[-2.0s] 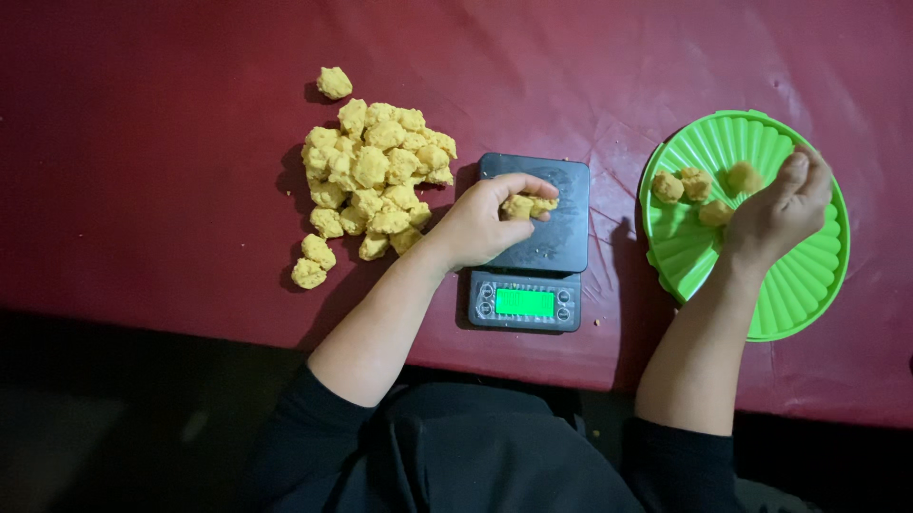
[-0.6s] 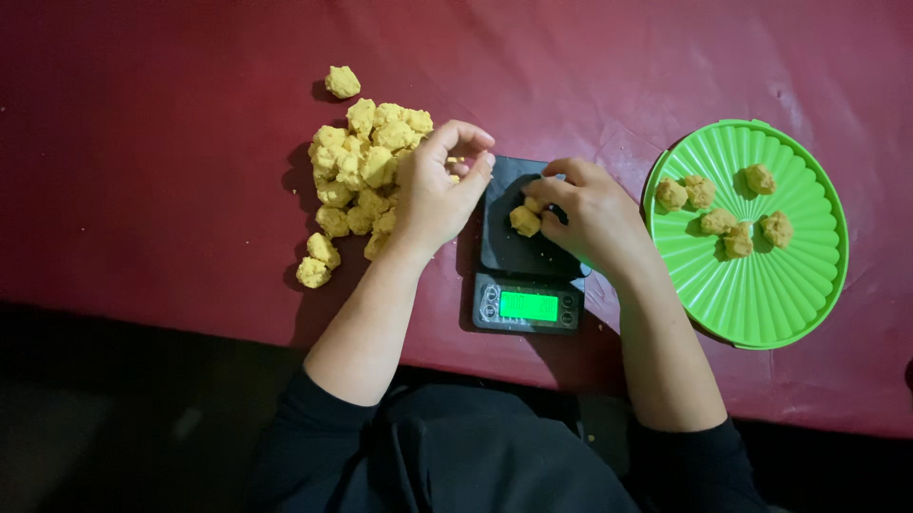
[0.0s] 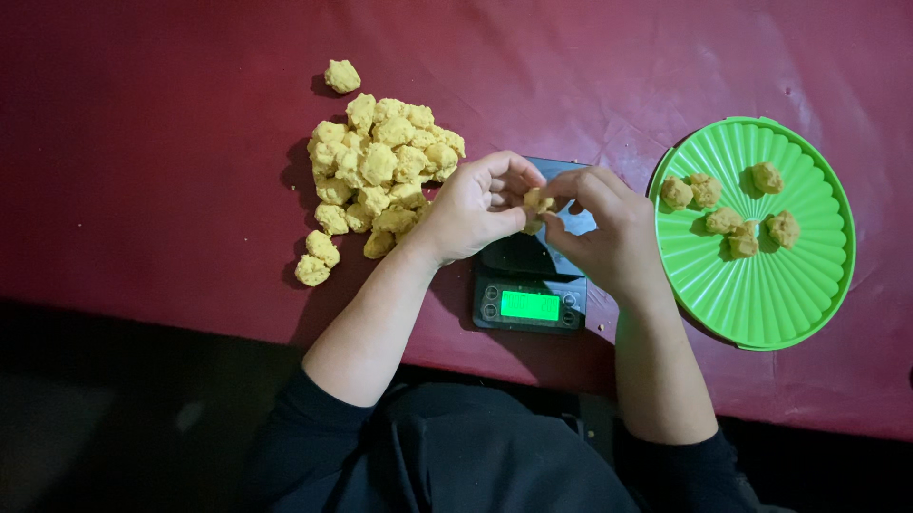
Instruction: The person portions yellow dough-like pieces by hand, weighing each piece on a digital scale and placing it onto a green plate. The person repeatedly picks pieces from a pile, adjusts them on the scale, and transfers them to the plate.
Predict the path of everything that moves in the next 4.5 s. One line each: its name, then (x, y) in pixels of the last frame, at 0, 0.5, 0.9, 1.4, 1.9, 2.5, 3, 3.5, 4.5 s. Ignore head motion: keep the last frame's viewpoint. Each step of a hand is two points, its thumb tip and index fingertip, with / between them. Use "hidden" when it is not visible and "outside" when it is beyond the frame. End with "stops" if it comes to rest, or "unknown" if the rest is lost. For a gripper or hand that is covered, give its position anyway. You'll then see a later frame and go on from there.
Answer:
small yellow dough piece: (536, 201) (533, 204) (531, 209) (503, 172) (500, 168) (506, 173) (525, 200) (511, 176) (508, 176)
left hand: (539, 214)/(546, 181) (548, 214)/(544, 190) (543, 216)/(542, 198) (516, 177)/(515, 156) (513, 173)/(510, 153) (519, 180)/(515, 158) (536, 205)/(536, 187) (519, 182)/(514, 162) (516, 182)/(512, 162)
right hand: (547, 212)/(542, 194) (544, 212)/(535, 205) (548, 209)/(541, 205) (572, 201)/(560, 192) (564, 212)/(561, 189) (531, 214)/(534, 193) (541, 206)/(532, 201) (553, 206)/(547, 194) (524, 236)/(527, 182)

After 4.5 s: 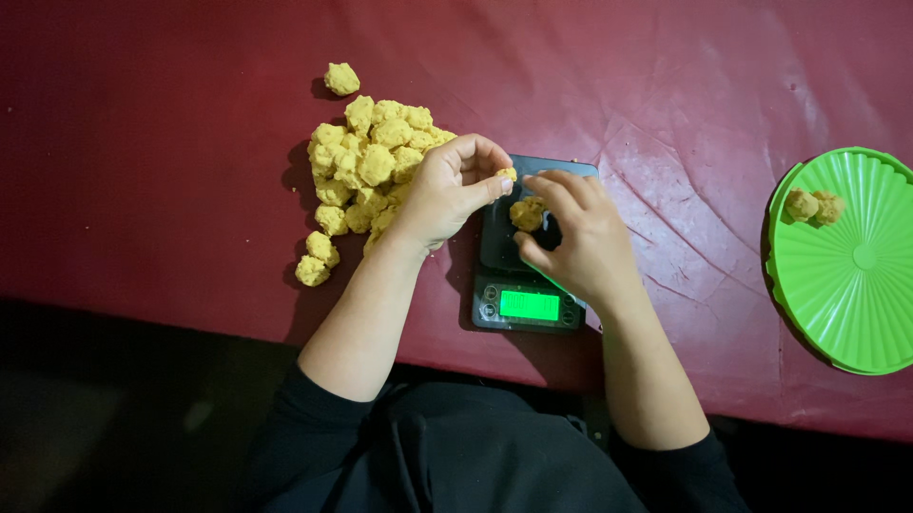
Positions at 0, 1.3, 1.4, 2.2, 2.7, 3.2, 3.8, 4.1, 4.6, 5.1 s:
yellow dough ball: (528, 214) (528, 214) (528, 214) (568, 186) (719, 163) (699, 166) (710, 212) stops
small yellow dough piece: (506, 175) (507, 174) (507, 175) (504, 170) (425, 121) hidden hidden hidden hidden hidden
yellow dough ball: hidden hidden hidden hidden hidden hidden hidden (448, 259) (440, 264) (533, 212)
yellow dough ball: hidden hidden hidden hidden hidden hidden hidden (442, 285) (439, 280) (424, 265)
left hand: (514, 181)/(511, 162) (515, 182)/(509, 162) (514, 180)/(508, 161) (512, 180)/(506, 158) (431, 127)/(420, 106) (426, 216)/(413, 187) (391, 282)/(324, 210) (415, 277)/(349, 206) (447, 300)/(425, 270) (433, 281)/(419, 257)
right hand: (523, 236)/(525, 181) (570, 205)/(558, 185) (555, 221)/(543, 179) (578, 198)/(567, 161) (736, 149)/(736, 183) (689, 153)/(693, 145) (407, 243)/(390, 177) (448, 228)/(444, 191) (457, 264)/(445, 256) (524, 232)/(529, 189)

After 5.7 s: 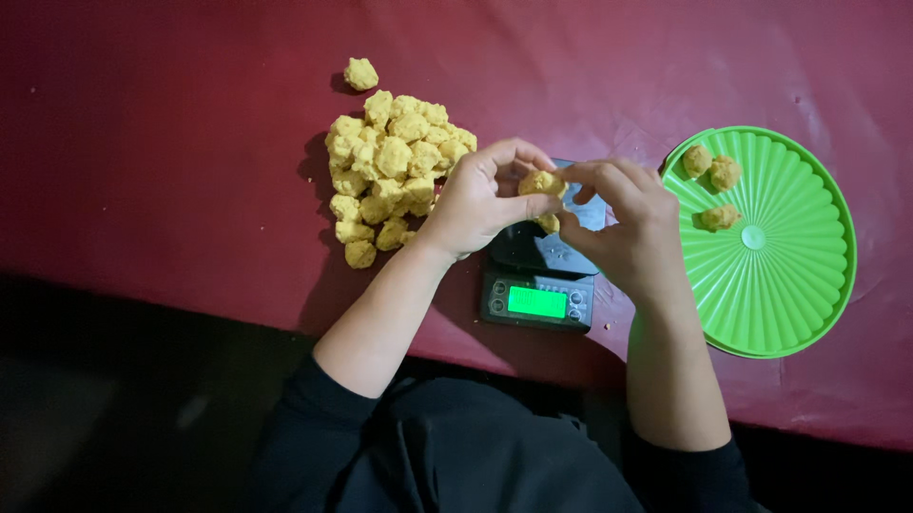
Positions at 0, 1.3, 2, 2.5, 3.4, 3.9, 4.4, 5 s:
yellow dough ball: (546, 221) (546, 221) (546, 221) (546, 221) (546, 221) (546, 221) (567, 194) (722, 168)
yellow dough ball: (541, 187) (516, 185) (519, 195) (524, 213) (517, 201) (524, 208) (518, 198) (555, 209)
left hand: (563, 205)/(553, 166) (529, 194)/(521, 164) (535, 206)/(529, 176) (543, 231)/(540, 199) (534, 211)/(528, 180) (541, 218)/(537, 189) (533, 208)/(525, 178) (566, 229)/(568, 204)
right hand: (559, 204)/(559, 178) (594, 206)/(590, 194) (568, 222)/(566, 187) (557, 214)/(556, 205) (582, 221)/(565, 193) (537, 234)/(542, 191) (560, 206)/(557, 176) (729, 165)/(725, 202)

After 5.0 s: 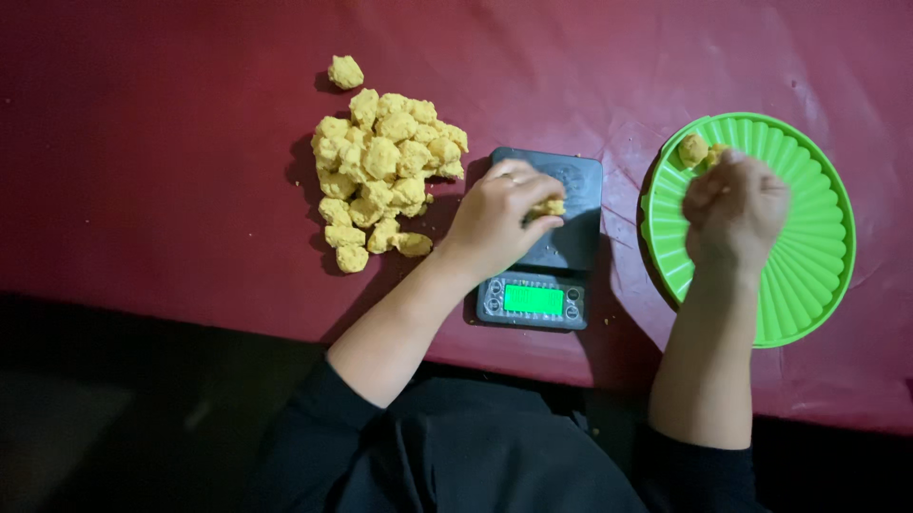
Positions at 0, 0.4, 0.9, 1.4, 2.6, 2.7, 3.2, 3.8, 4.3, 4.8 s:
yellow dough ball: (718, 160) (717, 168) (716, 179) (716, 179) (716, 179) (716, 179) (716, 179) (716, 179) (716, 179) hidden
yellow dough ball: (548, 207) (551, 205) (551, 205) (551, 205) (551, 205) (551, 205) (551, 205) (625, 189) hidden hidden
yellow dough piece: (412, 245) (419, 237) (426, 228) (465, 228) (497, 184) (498, 184) (497, 187) (484, 177) (404, 175) hidden
left hand: (560, 226)/(561, 201) (480, 229)/(487, 180) (431, 254)/(430, 264) (481, 233)/(488, 226) (521, 188)/(510, 163) (520, 187)/(509, 162) (518, 185)/(507, 163) (501, 175)/(490, 151) (416, 177)/(399, 150) (449, 156)/(453, 144)
right hand: (725, 155)/(721, 194) (749, 179)/(737, 186) (731, 174)/(742, 164) (599, 217)/(610, 173) (590, 191)/(589, 184) (593, 185)/(593, 186) (576, 210)/(577, 181) (627, 180)/(624, 150) (579, 158)/(583, 190) (562, 174)/(544, 167)

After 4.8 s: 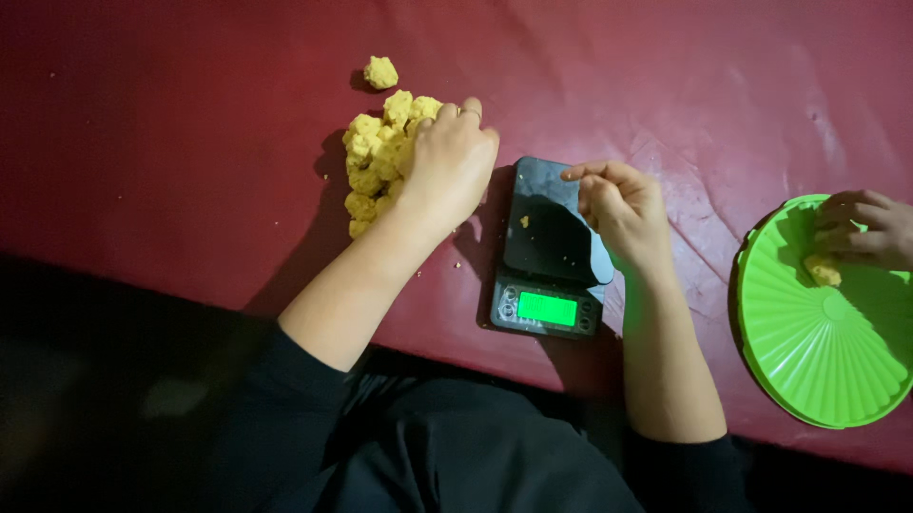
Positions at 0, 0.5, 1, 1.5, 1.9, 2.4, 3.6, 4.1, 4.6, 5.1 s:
yellow dough ball: hidden hidden (609, 191) (722, 191) (722, 202) (723, 221) stops
yellow dough ball: hidden hidden (469, 166) (496, 173) (551, 211) (584, 224) stops
small yellow dough piece: hidden hidden (476, 140) (520, 152) (578, 217) (583, 212) (547, 187) (544, 184) (545, 188) (538, 195)
left hand: (477, 160)/(482, 148) (481, 167)/(485, 163) (479, 137)/(486, 127) (513, 169)/(524, 132) (584, 231)/(582, 195) (588, 226)/(583, 190) (556, 198)/(554, 171) (556, 194)/(553, 166) (556, 196)/(562, 167) (561, 210)/(562, 189)
right hand: (587, 186)/(570, 177) (523, 231)/(511, 208) (592, 186)/(596, 180) (716, 198)/(718, 178) (734, 192)/(747, 177) (589, 225)/(586, 197) (610, 211)/(605, 199) (617, 209)/(614, 196) (579, 219)/(583, 199) (582, 225)/(592, 206)

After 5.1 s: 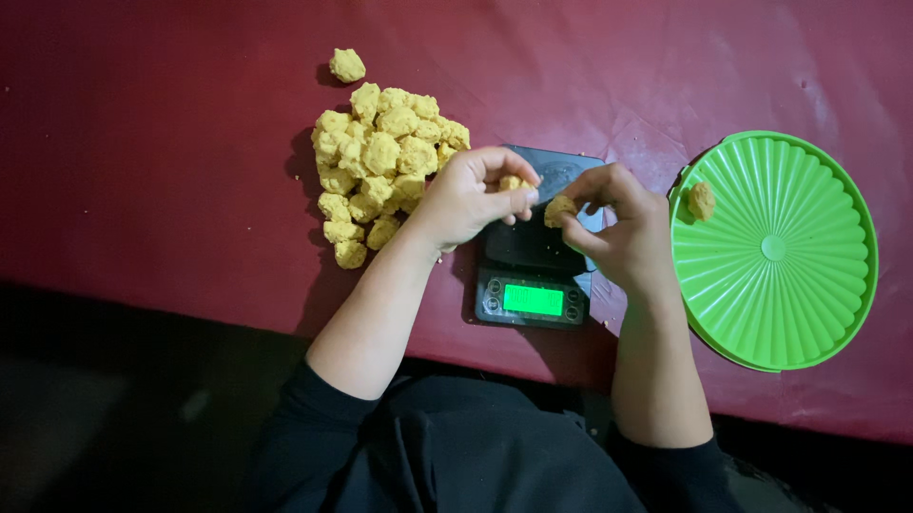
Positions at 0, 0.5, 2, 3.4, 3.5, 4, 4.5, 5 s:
yellow dough ball: (559, 211) (558, 211) (666, 167) (783, 222) stops
small yellow dough piece: (514, 185) (498, 165) (487, 152) hidden hidden hidden hidden hidden
yellow dough lump: hidden hidden hidden hidden hidden (547, 188) (543, 204) (538, 224)
yellow dough lump: (381, 152) (381, 152) (381, 152) (380, 153) (374, 157) (456, 180) (539, 160) (526, 187)
left hand: (538, 199)/(538, 178) (522, 172)/(519, 152) (510, 158)/(505, 133) (382, 175)/(384, 136) (374, 177)/(376, 137) (454, 174)/(456, 163) (519, 146)/(541, 128) (549, 189)/(546, 165)
right hand: (560, 214)/(567, 194) (585, 194)/(589, 195) (690, 149)/(656, 143) (455, 194)/(440, 157) (414, 173)/(398, 137) (530, 193)/(551, 167) (520, 224)/(536, 196) (563, 209)/(557, 202)

